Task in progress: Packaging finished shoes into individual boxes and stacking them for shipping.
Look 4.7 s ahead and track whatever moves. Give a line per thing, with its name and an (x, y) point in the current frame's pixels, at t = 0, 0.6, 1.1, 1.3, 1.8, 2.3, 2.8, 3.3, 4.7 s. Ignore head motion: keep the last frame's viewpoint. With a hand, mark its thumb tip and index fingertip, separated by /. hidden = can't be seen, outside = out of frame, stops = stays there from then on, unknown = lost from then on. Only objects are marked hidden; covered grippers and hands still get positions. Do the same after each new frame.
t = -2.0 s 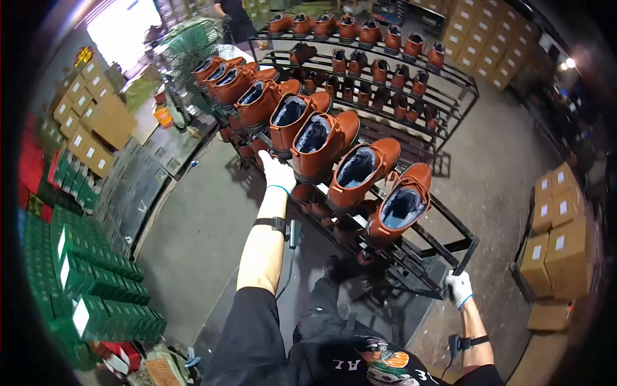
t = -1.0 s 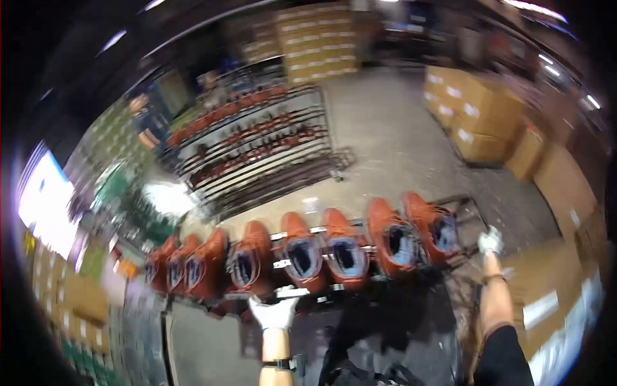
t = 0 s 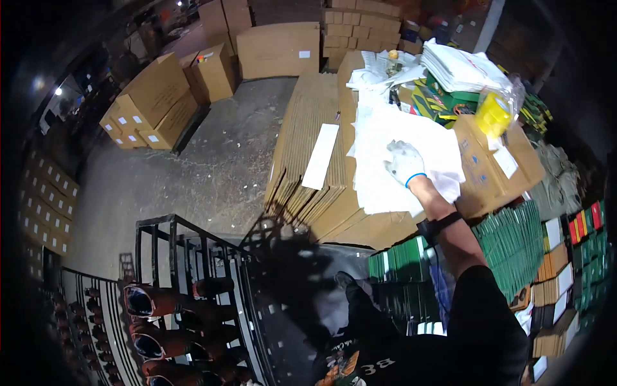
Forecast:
bunch of white shoe bags: (405, 164) (414, 128) (408, 122) (362, 159) outside outside outside outside outside
left hand: outside (375, 98)/(384, 114) (386, 114)/(390, 126) (346, 176)/(356, 180) outside outside outside outside outside
right hand: (389, 159)/(390, 148) (417, 137)/(416, 136) (423, 143)/(421, 133) (388, 185)/(387, 172) outside outside outside outside outside

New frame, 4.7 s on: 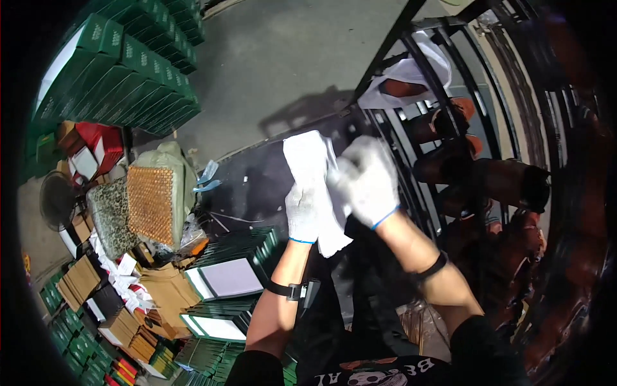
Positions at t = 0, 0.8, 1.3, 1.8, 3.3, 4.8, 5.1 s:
bunch of white shoe bags: (313, 183) (329, 197) (354, 202) (350, 220) (387, 222) (389, 229) (399, 246)
brown leather shoe: (439, 121) (389, 259) (381, 239) (406, 184) (433, 104) stops
brown leather shoe: (445, 159) (445, 159) (445, 159) (445, 159) (391, 254) (459, 163) (459, 163)
left hand: (314, 186)/(315, 181) (321, 207)/(321, 195) (346, 221)/(350, 203) (355, 241)/(352, 226) (374, 241)/(386, 226) (386, 248)/(387, 241) (400, 264)/(401, 259)
right hand: (341, 159)/(350, 149) (440, 268)/(428, 265) (385, 256)/(390, 259) (408, 217)/(411, 214) (390, 290)/(395, 290) (409, 251)/(418, 244) (399, 276)/(406, 272)

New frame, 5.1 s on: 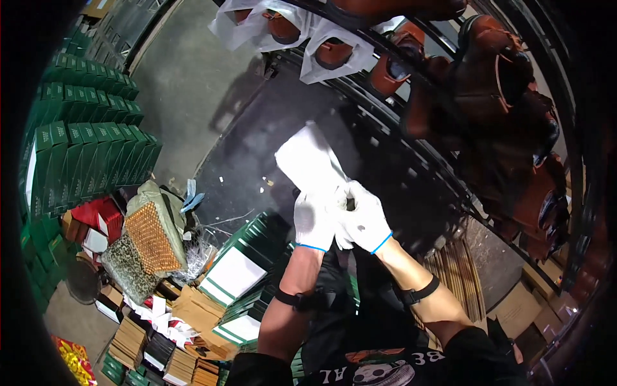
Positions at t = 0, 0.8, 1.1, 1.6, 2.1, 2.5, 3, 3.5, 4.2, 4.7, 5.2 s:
bunch of white shoe bags: (313, 172) (310, 194) (289, 192) (325, 185) (303, 185) (324, 174) (330, 188) (353, 178) (364, 188) (353, 169) (396, 197)
brown leather shoe: (396, 61) (380, 96) (356, 240) (355, 217) (384, 127) (377, 63) stops
brown leather shoe: (424, 101) (424, 101) (424, 101) (424, 101) (424, 101) (424, 101) (405, 205) (384, 216) (390, 206) (424, 113) (422, 106)
left hand: (331, 193)/(333, 187) (303, 188)/(303, 187) (293, 204)/(295, 199) (325, 207)/(327, 200) (315, 198)/(314, 193) (322, 182)/(321, 174) (323, 185)/(326, 180) (354, 193)/(358, 184) (357, 212)/(364, 200) (353, 183)/(356, 178) (389, 198)/(385, 190)
right hand: (329, 207)/(340, 198) (386, 113)/(395, 109) (406, 231)/(390, 231) (358, 256)/(363, 255) (390, 161)/(388, 161) (375, 186)/(380, 177) (447, 215)/(438, 217) (388, 246)/(396, 249) (396, 227)/(397, 233) (418, 144)/(420, 145) (459, 147)/(469, 141)

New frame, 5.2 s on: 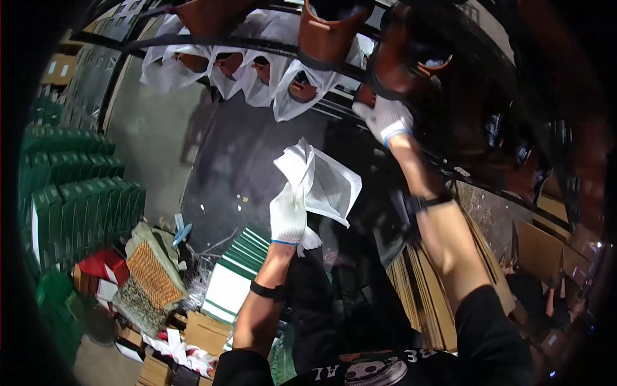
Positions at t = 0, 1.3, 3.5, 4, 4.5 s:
bunch of white shoe bags: (310, 183) (340, 204) (370, 214) (366, 190) (395, 199)
brown leather shoe: (371, 92) (365, 223) (349, 93) stops
brown leather shoe: hidden (424, 112) (400, 207) (396, 115) (396, 115)
left hand: (299, 186)/(298, 180) (341, 228)/(340, 220) (376, 227)/(373, 218) (371, 195)/(365, 197) (390, 210)/(393, 210)
right hand: (364, 109)/(377, 99) (368, 242)/(373, 243) (416, 222)/(414, 221) (383, 215)/(386, 213) (409, 232)/(410, 221)

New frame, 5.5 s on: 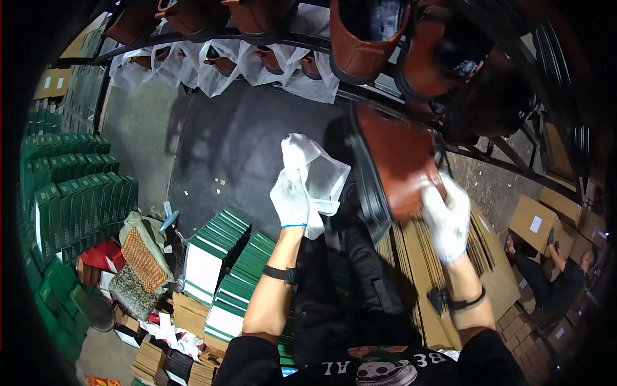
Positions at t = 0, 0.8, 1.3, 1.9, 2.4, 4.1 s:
bunch of white shoe bags: (310, 174) (343, 168) (333, 178) (342, 175) (383, 163) (387, 155)
brown leather shoe: (395, 164) (363, 196) (376, 171) (378, 93) stops
brown leather shoe: (424, 109) (424, 109) (424, 109) (424, 109) (424, 109) (424, 186)
left hand: (296, 168)/(300, 173) (345, 175)/(343, 167) (333, 188)/(332, 185) (338, 161)/(336, 163) (385, 159)/(392, 176) (388, 173)/(383, 172)
right hand: (423, 182)/(419, 181) (375, 236)/(378, 235) (395, 178)/(391, 180) (401, 173)/(405, 175) (405, 184)/(400, 185) (446, 232)/(442, 232)

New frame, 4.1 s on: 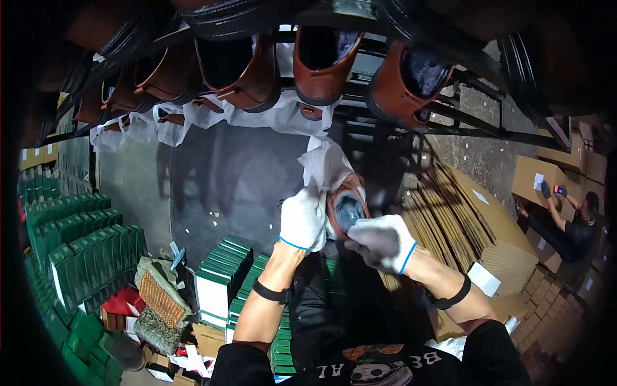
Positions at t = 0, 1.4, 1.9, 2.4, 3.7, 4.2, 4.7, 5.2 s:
bunch of white shoe bags: (316, 174) (344, 183) (363, 169) (384, 181) (299, 255) (267, 251) (319, 197) (369, 256)
brown leather shoe: (344, 198) (360, 113) hidden hidden hidden hidden hidden hidden
brown leather shoe: (415, 118) (420, 135) (381, 196) (400, 196) (434, 116) hidden hidden hidden
brown leather shoe: hidden (406, 76) (406, 76) (406, 76) (406, 76) (404, 233) (358, 275) (355, 256)
left hand: (320, 191)/(317, 190) (332, 179)/(329, 176) (373, 177)/(374, 167) (385, 198)/(383, 191) (249, 253)/(252, 236) (239, 240)/(236, 221) (303, 241)/(307, 218) (325, 293)/(337, 267)
right hand: (371, 239)/(371, 239) (426, 144)/(429, 139) (391, 231)/(392, 226) (426, 199)/(420, 202) (387, 238)/(401, 216) (471, 320)/(450, 308) (366, 379)/(386, 349) (362, 345)/(378, 326)

